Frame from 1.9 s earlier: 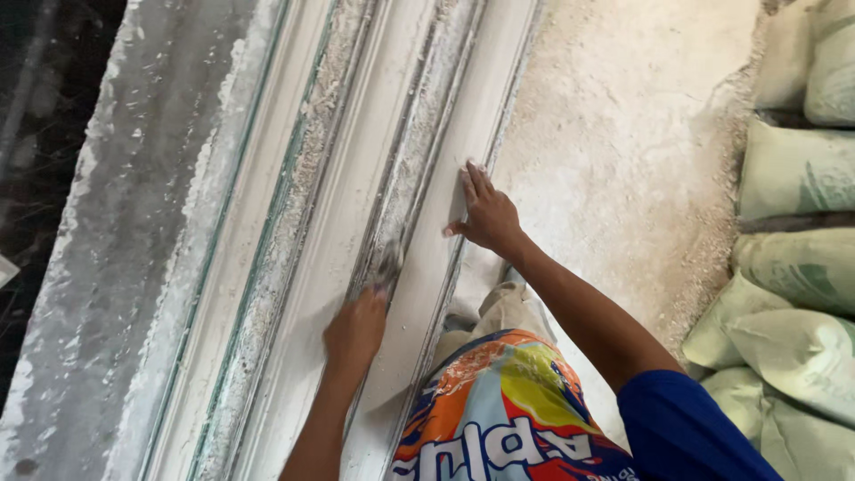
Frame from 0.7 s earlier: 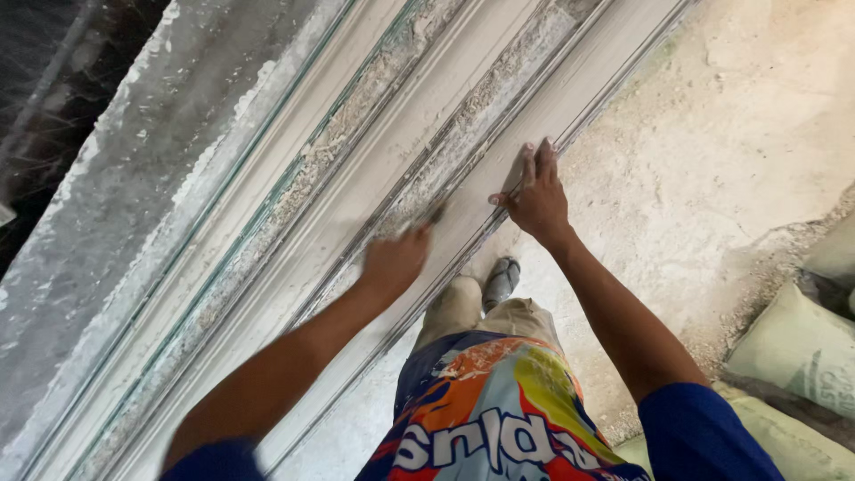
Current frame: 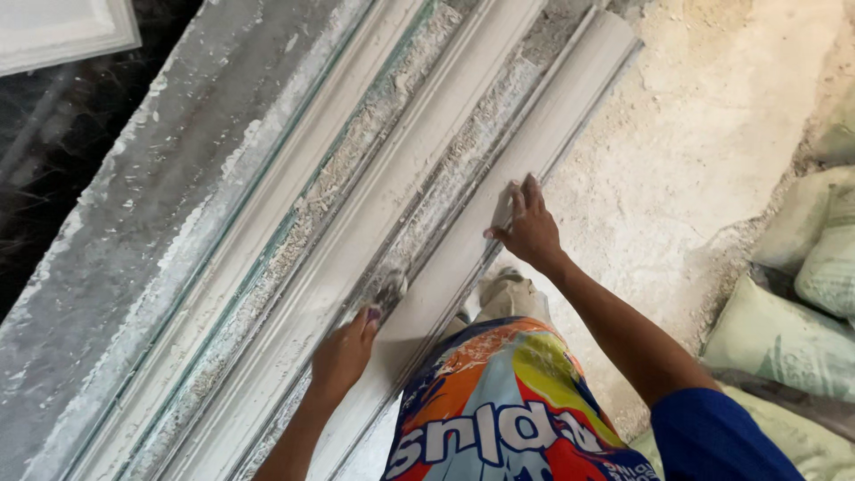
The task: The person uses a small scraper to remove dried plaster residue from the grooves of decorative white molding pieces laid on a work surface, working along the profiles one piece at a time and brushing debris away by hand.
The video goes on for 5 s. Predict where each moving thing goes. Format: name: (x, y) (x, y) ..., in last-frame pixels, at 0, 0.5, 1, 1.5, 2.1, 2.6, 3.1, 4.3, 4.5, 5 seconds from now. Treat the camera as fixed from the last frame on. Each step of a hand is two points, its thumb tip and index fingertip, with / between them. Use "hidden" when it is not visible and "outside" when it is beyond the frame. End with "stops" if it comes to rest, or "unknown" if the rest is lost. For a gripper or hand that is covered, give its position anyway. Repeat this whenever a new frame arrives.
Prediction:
small metal scraper with purple handle: (385, 298) (514, 115) (405, 266) (520, 107) (538, 100) (528, 116) (529, 87) (571, 24) (551, 55) (539, 75)
left hand: (378, 320)/(371, 301) (507, 134)/(496, 131) (405, 281)/(396, 258) (511, 127)/(505, 105) (526, 125)/(525, 111) (526, 132)/(521, 124) (524, 101)/(519, 100) (570, 35)/(556, 46) (544, 64)/(538, 72) (533, 91)/(524, 92)
right hand: (486, 236)/(517, 180) (501, 222)/(505, 197) (564, 118)/(606, 51) (566, 116)/(607, 50) (562, 121)/(605, 54) (561, 119)/(604, 51) (563, 114)/(604, 49) (569, 106)/(607, 40) stops

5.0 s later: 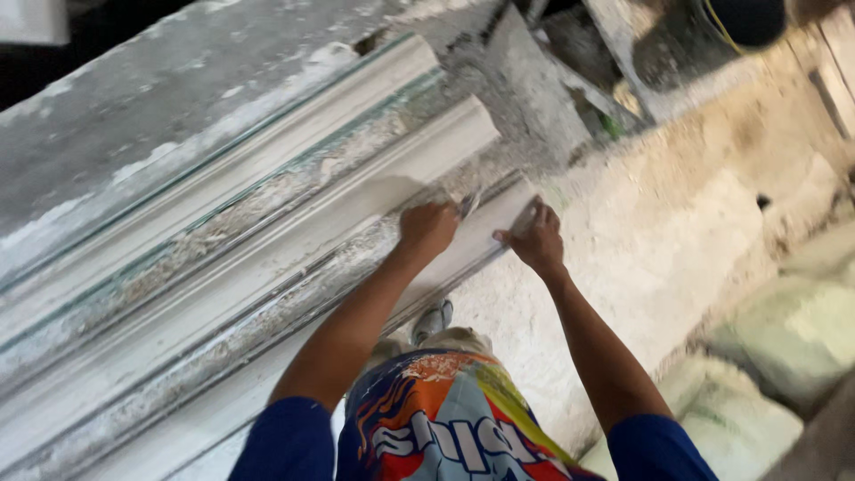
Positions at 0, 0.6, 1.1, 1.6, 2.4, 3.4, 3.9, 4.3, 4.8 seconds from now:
small metal scraper with purple handle: (468, 206) (325, 307) (178, 428) outside outside outside outside outside outside
left hand: (457, 218)/(451, 213) (327, 341)/(318, 328) (195, 451)/(185, 438) outside outside outside outside outside outside
right hand: (494, 237)/(543, 196) (454, 210)/(466, 177) (232, 397)/(239, 384) outside outside outside outside outside outside

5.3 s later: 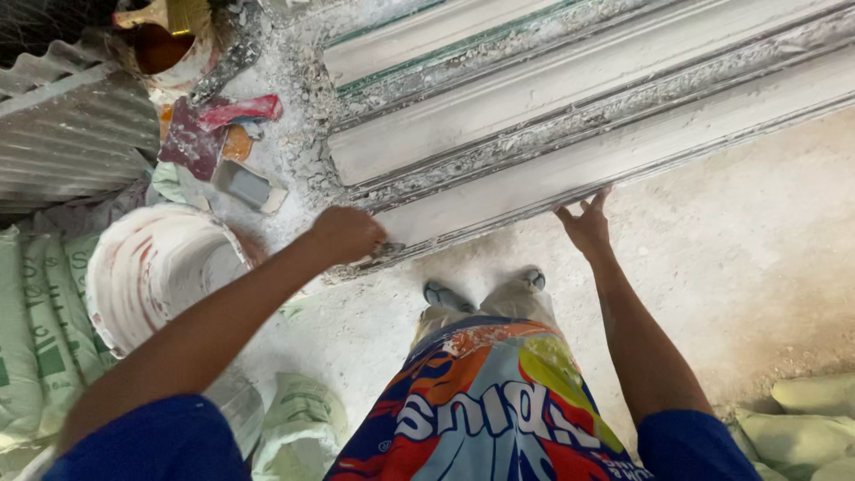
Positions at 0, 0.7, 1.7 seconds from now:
small metal scraper with purple handle: (386, 249) (439, 234) (418, 233)
left hand: (367, 248)/(368, 247) (419, 248)/(421, 242) (400, 234)/(401, 229)
right hand: (548, 202)/(616, 176) (541, 211)/(597, 190) (581, 183)/(643, 160)

